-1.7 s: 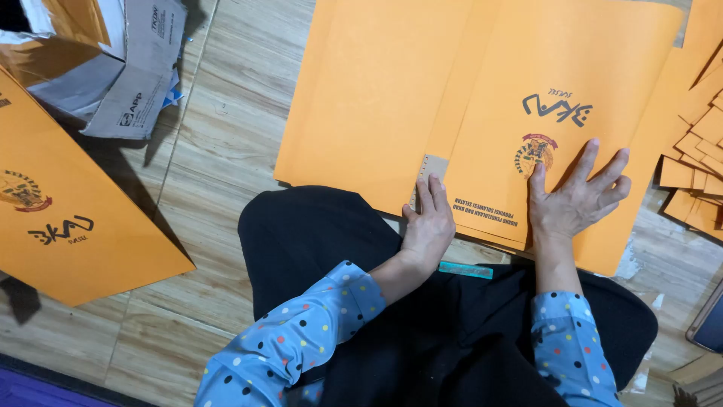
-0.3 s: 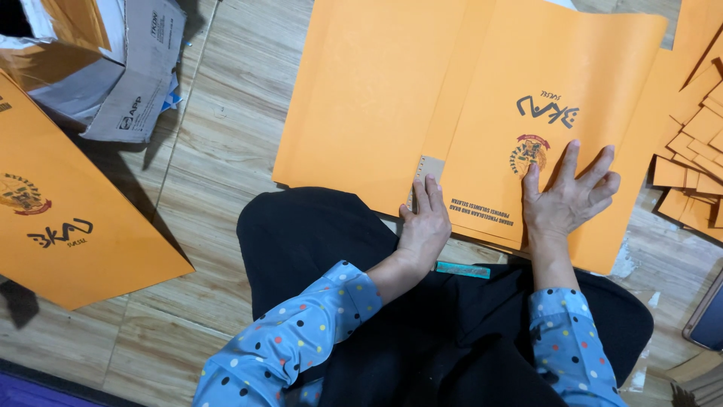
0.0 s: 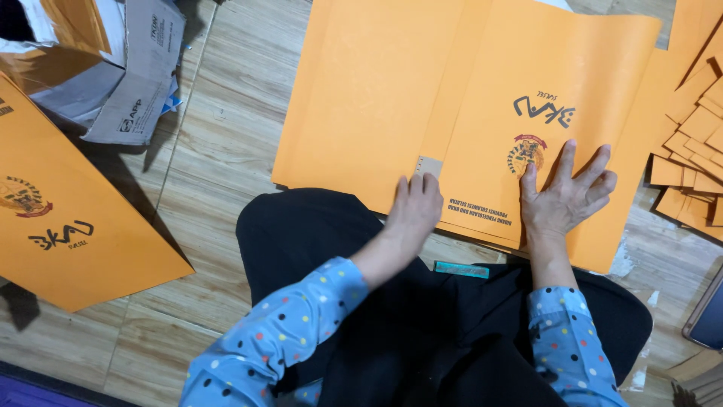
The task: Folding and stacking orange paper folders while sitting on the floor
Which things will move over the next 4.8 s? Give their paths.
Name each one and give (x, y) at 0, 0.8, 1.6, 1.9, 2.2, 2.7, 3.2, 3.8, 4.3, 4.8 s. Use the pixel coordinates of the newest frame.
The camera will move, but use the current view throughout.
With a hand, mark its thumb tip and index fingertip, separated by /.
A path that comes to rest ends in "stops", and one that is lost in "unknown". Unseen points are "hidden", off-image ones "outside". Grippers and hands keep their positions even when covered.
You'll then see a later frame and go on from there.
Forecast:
left hand: (424, 199)/(430, 190) (411, 208)/(430, 191) (406, 208)/(429, 192) (407, 207)/(431, 189) (407, 206)/(431, 191) (407, 207)/(432, 182) (407, 215)/(425, 187) (425, 221)/(429, 184) stops

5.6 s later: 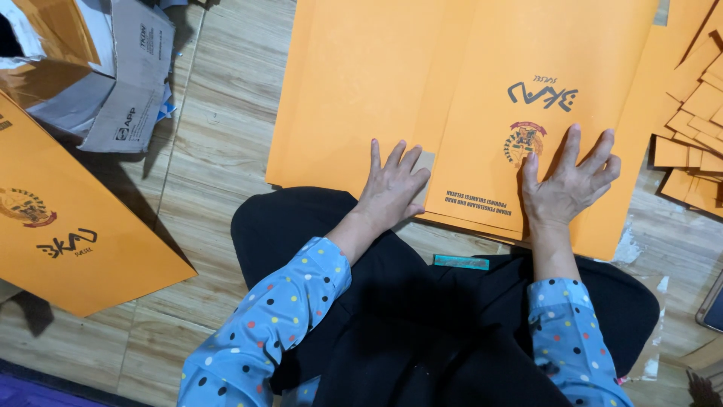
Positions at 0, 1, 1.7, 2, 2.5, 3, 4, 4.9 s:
right hand: (534, 151)/(576, 127) (534, 149)/(575, 125) (533, 149)/(574, 127) (533, 149)/(574, 126) (533, 149)/(573, 127) (532, 149)/(572, 127) (531, 150)/(571, 128) (538, 163)/(589, 136)

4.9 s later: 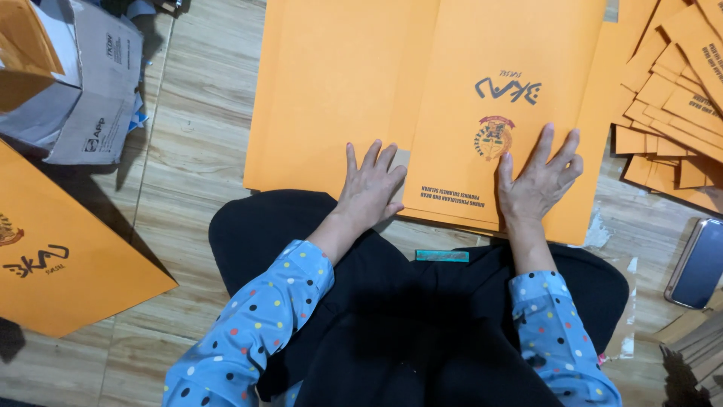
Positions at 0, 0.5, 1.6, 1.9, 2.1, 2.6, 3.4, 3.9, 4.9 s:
left hand: (398, 207)/(399, 175) (398, 208)/(397, 176) (399, 208)/(398, 177) (399, 207)/(398, 176) (399, 207)/(398, 175) (399, 208)/(398, 176) (425, 209)/(398, 177) (405, 195)/(399, 176) (441, 178)/(462, 158)

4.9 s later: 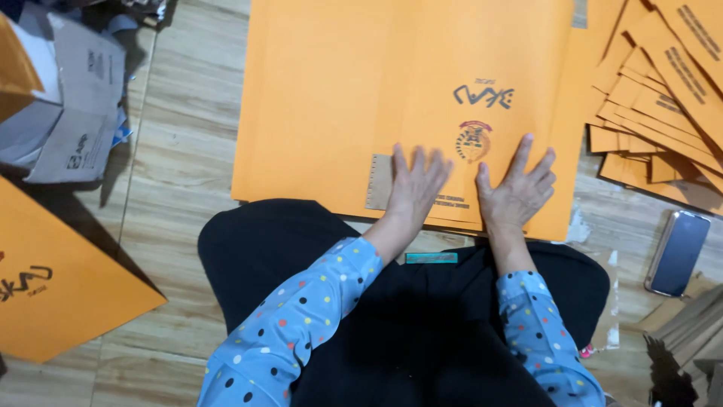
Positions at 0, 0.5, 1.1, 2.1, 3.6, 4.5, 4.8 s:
orange printed paper folder: (477, 106) (472, 114) (469, 112) (467, 114) (473, 120) (424, 85) (428, 80)
small teal creasing tool: (432, 258) (432, 258) (432, 258) (432, 258) hidden (459, 184) (512, 102)
left hand: (429, 183)/(448, 163) (460, 171)/(473, 159) (445, 183)/(481, 154) (461, 178)/(484, 155) (528, 229)/(540, 218) (403, 191)/(439, 146) (404, 192)/(441, 144)
right hand: (478, 164)/(529, 135) (486, 172)/(538, 147) (513, 220)/(525, 225) (546, 101)/(567, 101) (440, 260)/(447, 251) (459, 195)/(463, 186) (509, 117)/(516, 109)

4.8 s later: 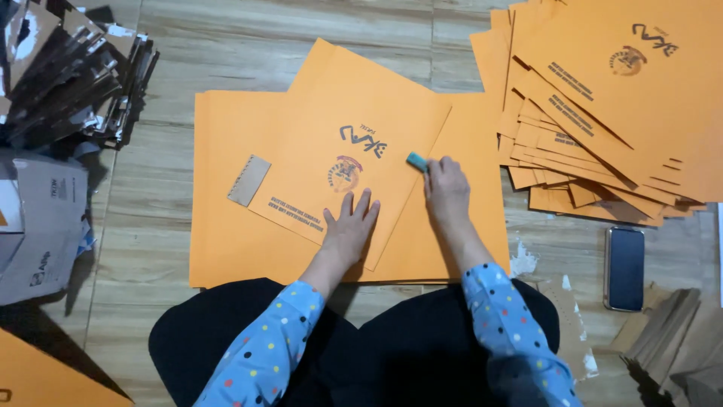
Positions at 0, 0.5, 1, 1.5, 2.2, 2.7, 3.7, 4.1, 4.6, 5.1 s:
orange printed paper folder: (350, 156) (348, 151) (346, 158) (346, 171) (350, 170) (507, 119) (638, 92) stops
orange printed paper folder: (254, 130) (254, 130) (254, 130) (254, 130) (254, 130) (254, 130) (254, 130) (254, 130) (355, 181) (360, 183)
small brown cardboard piece: (249, 181) (249, 181) (249, 181) (249, 181) (249, 181) (251, 204) (244, 209) stops
small teal creasing tool: (421, 165) (450, 104) (373, 266) (370, 320) stops
left hand: (349, 255)/(375, 207) (345, 254)/(374, 206) (342, 254)/(371, 208) (350, 259)/(336, 218) (349, 255)/(341, 229) (289, 234)/(264, 205) (354, 275)/(358, 262) (354, 277)/(357, 266) (351, 273)/(366, 258) (287, 232)/(281, 207)
right hand: (426, 175)/(430, 168) (450, 118)/(461, 109) (381, 277)/(384, 270) (376, 291)/(374, 283) (366, 257)/(369, 253) (544, 219)/(557, 213) (523, 229)/(522, 229) (531, 234)/(527, 230) (551, 232)/(530, 240) (481, 191)/(491, 186)

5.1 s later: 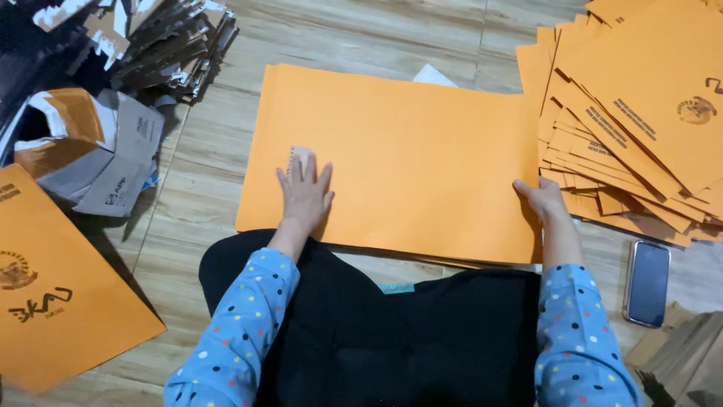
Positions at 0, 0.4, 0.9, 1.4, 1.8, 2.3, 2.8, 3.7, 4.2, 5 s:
orange printed paper folder: (398, 164) (478, 131) (496, 50) (503, 122) (444, 145) (428, 144) stops
small brown cardboard piece: (298, 165) (279, 164) (278, 166) (278, 168) (278, 168) (278, 168) (278, 168) (354, 212) stops
left hand: (332, 189)/(330, 166) (321, 179)/(286, 151) (310, 112)/(300, 83) (363, 157)/(360, 144) (365, 162)/(359, 173) (375, 175)/(364, 170) (334, 171)/(323, 140) (353, 234)/(360, 190) stops
right hand: (513, 183)/(523, 181) (626, 182)/(634, 165) (651, 184)/(659, 184) (637, 170)/(646, 188) (419, 191)/(428, 172) (430, 180)/(443, 146) (433, 184)/(468, 149) stops

